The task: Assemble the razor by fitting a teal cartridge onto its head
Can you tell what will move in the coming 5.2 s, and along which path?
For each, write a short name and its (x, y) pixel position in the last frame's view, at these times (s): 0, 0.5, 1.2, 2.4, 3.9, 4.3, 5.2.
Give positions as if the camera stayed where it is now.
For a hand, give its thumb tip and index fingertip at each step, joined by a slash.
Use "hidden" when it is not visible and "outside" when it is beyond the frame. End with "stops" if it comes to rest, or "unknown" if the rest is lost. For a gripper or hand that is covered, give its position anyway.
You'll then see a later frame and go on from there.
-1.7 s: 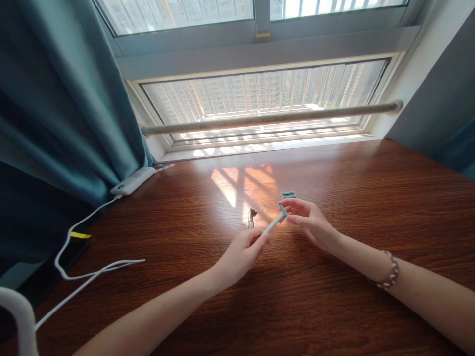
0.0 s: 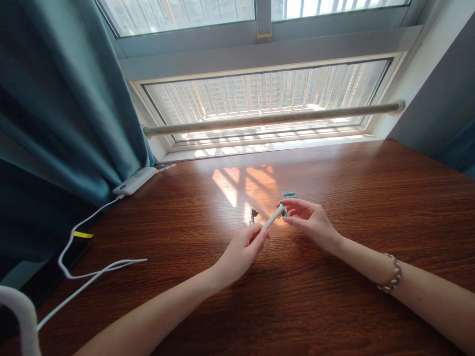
white toothbrush: (262, 231) (260, 231) (258, 230) (257, 246) (256, 239) (257, 230) (256, 232)
teal razor cartridge: (284, 211) (285, 206) (285, 211) (274, 236) (279, 232) (283, 217) (283, 219)
left hand: (268, 231)/(270, 241) (268, 230)/(270, 240) (266, 229)/(269, 239) (274, 238)/(275, 245) (273, 239)/(272, 236) (267, 227)/(269, 238) (267, 228)/(266, 239)
right hand: (286, 220)/(282, 203) (287, 215)/(284, 200) (286, 220)/(281, 205) (278, 250)/(272, 223) (279, 238)/(275, 231) (284, 224)/(282, 218) (283, 227)/(282, 221)

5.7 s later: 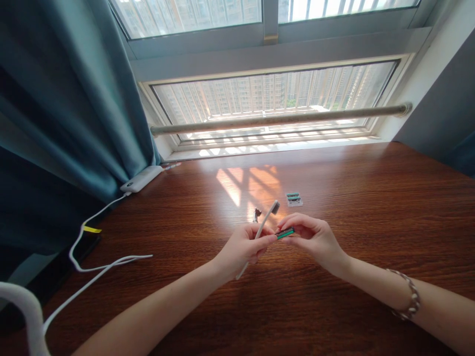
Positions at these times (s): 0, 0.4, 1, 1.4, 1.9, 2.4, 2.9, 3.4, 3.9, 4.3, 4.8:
white toothbrush: (257, 238) (257, 237) (262, 229) (263, 232) (262, 231) (259, 229) (259, 228) (260, 229) (260, 228) (260, 228) (263, 231)
teal razor cartridge: (285, 233) (283, 237) (283, 223) (285, 223) stops
left hand: (277, 236)/(276, 243) (275, 234)/(270, 241) (270, 228)/(273, 239) (271, 228)/(274, 240) (271, 227)/(272, 239) (268, 224)/(273, 237) (268, 223)/(273, 237) (269, 224)/(272, 237) (269, 225)/(272, 236) stops
right hand: (285, 244)/(284, 232) (282, 244)/(282, 239) (283, 231)/(281, 228) stops

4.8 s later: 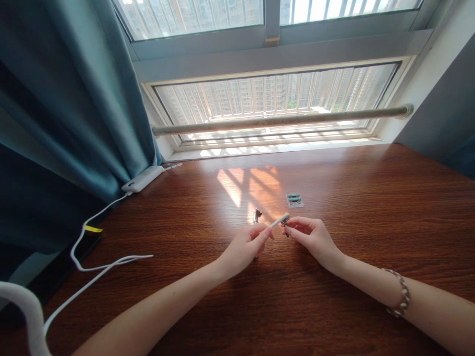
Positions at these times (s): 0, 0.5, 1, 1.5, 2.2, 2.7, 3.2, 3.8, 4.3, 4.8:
white toothbrush: (263, 232) (260, 231) (262, 230) (261, 231) (262, 232) (263, 231) (255, 253) (290, 239) (299, 237) (293, 236)
teal razor cartridge: (286, 227) (285, 226) (284, 225) (284, 224) (288, 217) (292, 210) (295, 208) (295, 209) (297, 212) (294, 209)
left hand: (272, 228)/(275, 241) (270, 227)/(273, 239) (271, 227)/(274, 239) (271, 229)/(271, 241) (271, 231)/(265, 245) (271, 230)/(265, 245) (265, 221)/(271, 233) (286, 213)/(284, 219) (292, 213)/(286, 219) (288, 216)/(282, 230)
right hand: (285, 230)/(282, 231) (286, 228)/(282, 230) (286, 229)/(278, 227) (287, 226)/(278, 224) (290, 220)/(284, 216) (295, 212)/(290, 208) (296, 208)/(292, 209) (299, 207)/(293, 209) (294, 211)/(293, 213) (291, 215)/(292, 216)

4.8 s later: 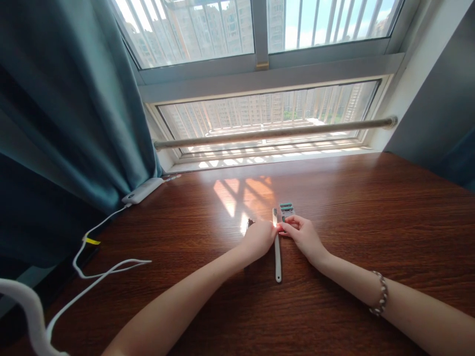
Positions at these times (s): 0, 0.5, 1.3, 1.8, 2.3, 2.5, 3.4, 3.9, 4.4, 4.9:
teal razor cartridge: (284, 219) (281, 224) (286, 212) (287, 213) (285, 210) (278, 222) (274, 228) (284, 213) (282, 223) (281, 232)
teal razor cartridge: (286, 206) (286, 206) (286, 206) (286, 205) (284, 201) (278, 211) (276, 214) (274, 213) (276, 215) (277, 218)
clear plastic cartridge tray: (287, 210) (287, 210) (287, 210) (286, 210) (284, 205) (278, 217) (276, 222) (276, 221) (277, 223) (276, 227)
left hand: (279, 226)/(274, 239) (275, 229)/(272, 234) (288, 238)/(279, 238) (297, 247)/(288, 250) (282, 222)/(286, 233) (269, 210)/(286, 213) (270, 212)/(283, 214) (269, 213)/(285, 212) (269, 212)/(284, 214) (271, 213)/(286, 224)
right hand: (280, 224)/(282, 225) (279, 226)/(278, 228) (289, 213)/(284, 209) (288, 215)/(282, 205) (286, 215)/(285, 197) (281, 226)/(280, 206) (282, 226)/(277, 227) (287, 212)/(284, 215) (285, 217)/(287, 217) (289, 227)/(286, 224)

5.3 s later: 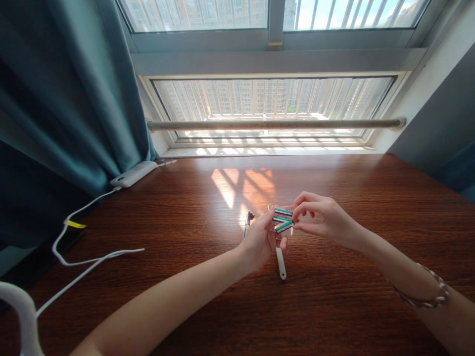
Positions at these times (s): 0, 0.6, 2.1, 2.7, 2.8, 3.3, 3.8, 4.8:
teal razor cartridge: (285, 226) (286, 218) (291, 225) (292, 228) (293, 230) (288, 224) (275, 215) (302, 201)
teal razor cartridge: (284, 212) (280, 204) (287, 209) (291, 212) (292, 214) (298, 209) (290, 219) (291, 223)
clear plastic cartridge tray: (282, 222) (281, 212) (290, 217) (292, 220) (293, 222) (287, 218) (274, 210) (302, 197)
left hand: (277, 208)/(295, 209) (272, 205)/(284, 200) (281, 210)/(296, 210) (287, 213)/(299, 216) (288, 213)/(300, 219) (281, 210)/(291, 211) (270, 205)/(278, 209) (293, 229)/(297, 235)
right hand: (296, 225)/(295, 223) (299, 218)/(298, 217) (300, 209)/(294, 208) (296, 215)/(290, 213) (296, 216)/(292, 215) (297, 211)/(299, 213) (292, 221)/(291, 222) (304, 205)/(304, 186)

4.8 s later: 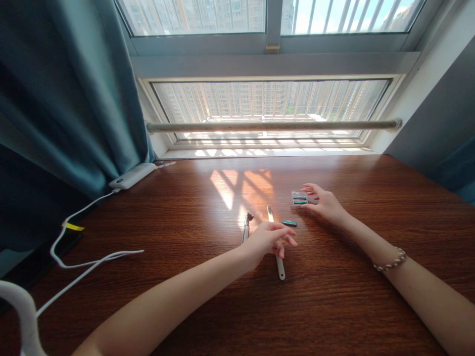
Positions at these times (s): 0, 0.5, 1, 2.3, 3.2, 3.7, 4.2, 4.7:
white toothbrush: (276, 242) (276, 242) (276, 242) (276, 242) (293, 223) (288, 234) (290, 233) (291, 229)
teal razor cartridge: (289, 223) (289, 223) (289, 223) (287, 214) (255, 216) (255, 221) stops
left hand: (291, 229)/(296, 235) (298, 255)/(287, 264) (283, 240)/(276, 241) (282, 213)/(290, 215) (251, 220)/(259, 212) (255, 229)/(256, 213) (255, 230)/(253, 207) (255, 229)/(252, 204)

